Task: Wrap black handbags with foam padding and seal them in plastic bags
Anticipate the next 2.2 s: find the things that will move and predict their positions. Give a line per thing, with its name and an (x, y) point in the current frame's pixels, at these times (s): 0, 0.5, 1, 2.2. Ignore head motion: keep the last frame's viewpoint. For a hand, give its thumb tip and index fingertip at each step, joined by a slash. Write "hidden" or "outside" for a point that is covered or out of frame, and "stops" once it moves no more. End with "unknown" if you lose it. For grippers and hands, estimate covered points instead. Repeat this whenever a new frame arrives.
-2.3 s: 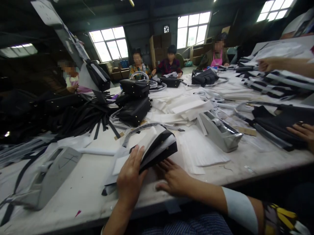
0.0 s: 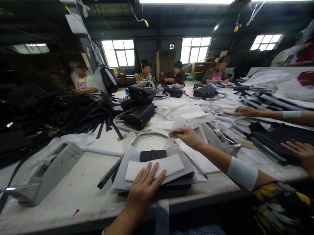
thin white wrapping strip: (174, 133) (177, 166) (175, 177) (175, 172)
left hand: (153, 180)/(165, 171) (155, 179)/(165, 170) (157, 181)/(163, 170) (163, 193)/(173, 181)
right hand: (172, 134)/(170, 133) (183, 166)/(170, 161) (182, 181)/(168, 171) outside

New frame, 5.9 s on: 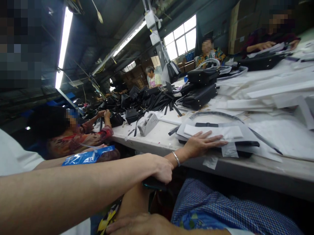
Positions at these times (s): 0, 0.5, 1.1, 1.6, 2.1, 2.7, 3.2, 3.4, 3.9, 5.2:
black handbag with white foam padding: (213, 133) (212, 133) (209, 132) (208, 131) (207, 132) (206, 132) (204, 131) (204, 132) (205, 132) (207, 130)
left hand: (209, 145)/(224, 142) (207, 145)/(224, 142) (210, 147)/(225, 142) (212, 147)/(225, 142) (210, 145)/(225, 141) (212, 145)/(226, 142) (214, 144)/(227, 142) (214, 145)/(226, 142) (215, 146)/(226, 141) (216, 143)/(226, 138)

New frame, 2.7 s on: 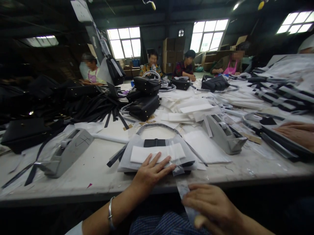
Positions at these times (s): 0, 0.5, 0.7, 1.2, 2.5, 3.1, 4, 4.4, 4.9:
thin white wrapping strip: (179, 170) (177, 162) (177, 164) (177, 161) (179, 168) (181, 168) (180, 157) (180, 159) (180, 162)
left hand: (162, 170)/(174, 166) (164, 170)/(175, 166) (164, 171)/(175, 166) (165, 173)/(175, 165) (166, 168)/(174, 160) (175, 175)/(176, 161) (172, 168)/(178, 161) stops
right hand: (192, 212)/(181, 199) (165, 148)/(166, 142) (165, 148)/(170, 146) (181, 177)/(173, 158) (193, 192)/(181, 186) (187, 183)/(178, 178) (181, 165)/(178, 163) (197, 197)/(186, 192) (188, 200)/(175, 196)

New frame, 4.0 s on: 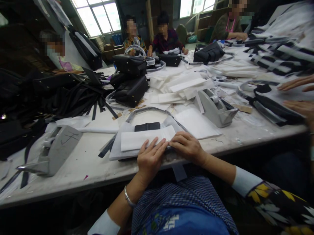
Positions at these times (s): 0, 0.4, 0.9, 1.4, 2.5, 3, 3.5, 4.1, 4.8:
thin white wrapping strip: (171, 138) (170, 141) (171, 143) (170, 145) (168, 142) (168, 137) stops
piece of clear tape: hidden hidden hidden hidden hidden hidden (227, 99) (237, 123) (216, 131)
right hand: (172, 146)/(169, 144) (189, 171)/(179, 169) (180, 175)/(168, 174) (176, 157)/(164, 157) (163, 135)/(160, 129) (224, 97)/(227, 100) (235, 83)/(232, 90) (239, 116)/(236, 122) (226, 132)/(217, 132)

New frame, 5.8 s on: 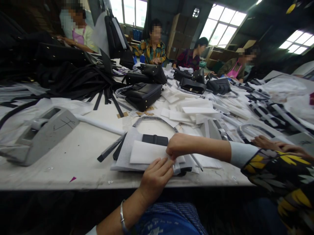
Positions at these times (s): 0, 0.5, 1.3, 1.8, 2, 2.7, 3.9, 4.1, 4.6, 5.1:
black handbag with white foam padding: (153, 154) (154, 153) (156, 154) (153, 153) (157, 150) (160, 148) (158, 144) (158, 144) (156, 141) (156, 141)
thin white wrapping strip: (176, 161) (175, 161) (175, 161) (175, 156) (180, 151) (180, 147) (179, 137) (179, 138) (172, 131) (174, 131)
left hand: (170, 170)/(174, 169) (170, 170)/(173, 172) (171, 170)/(174, 171) (163, 172)/(173, 162) (146, 165)/(156, 154) (141, 164)/(148, 153) (139, 162)/(149, 153) (139, 162)/(149, 153) (137, 160)/(142, 148) (137, 160)/(144, 149)
right hand: (172, 158)/(173, 157) (170, 152)/(172, 142) (167, 147)/(163, 138) (177, 173)/(170, 157) (184, 164)/(176, 153) (167, 172)/(166, 163) (210, 151)/(208, 152) (213, 147)/(211, 148) (195, 164)/(190, 157) (201, 152)/(196, 150)

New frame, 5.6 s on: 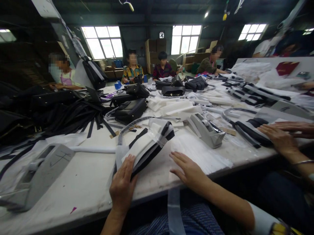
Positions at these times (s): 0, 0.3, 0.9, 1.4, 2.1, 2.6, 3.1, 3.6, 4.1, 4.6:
black handbag with white foam padding: (145, 147) (144, 144) (143, 135) (162, 159) (156, 161) (161, 161) (163, 160) (164, 158) (169, 158) (166, 159)
thin white wrapping strip: (158, 134) (154, 133) (152, 122) (183, 150) (176, 153) (178, 151) (180, 150) (182, 148) (184, 152) (185, 151)
thin white wrapping strip: (174, 189) (162, 200) (157, 198) (158, 207) (134, 138) (135, 129) (138, 135) (155, 174) (157, 173) (159, 184)
left hand: (132, 172)/(132, 158) (131, 171)/(127, 157) (129, 162)/(125, 150) (150, 178)/(157, 170) (151, 178)/(157, 168) (155, 178)/(162, 168) (157, 179)/(163, 168) (158, 182)/(159, 172) (158, 184)/(151, 174) (148, 183)/(154, 169)
right hand: (170, 175)/(168, 162) (150, 180)/(145, 161) (145, 173)/(141, 163) (154, 149)/(149, 146) (132, 134)/(135, 134) (130, 137)/(133, 137) (137, 147)/(134, 145) (159, 176)/(146, 178) (159, 178)/(147, 177) (172, 190)/(164, 188)

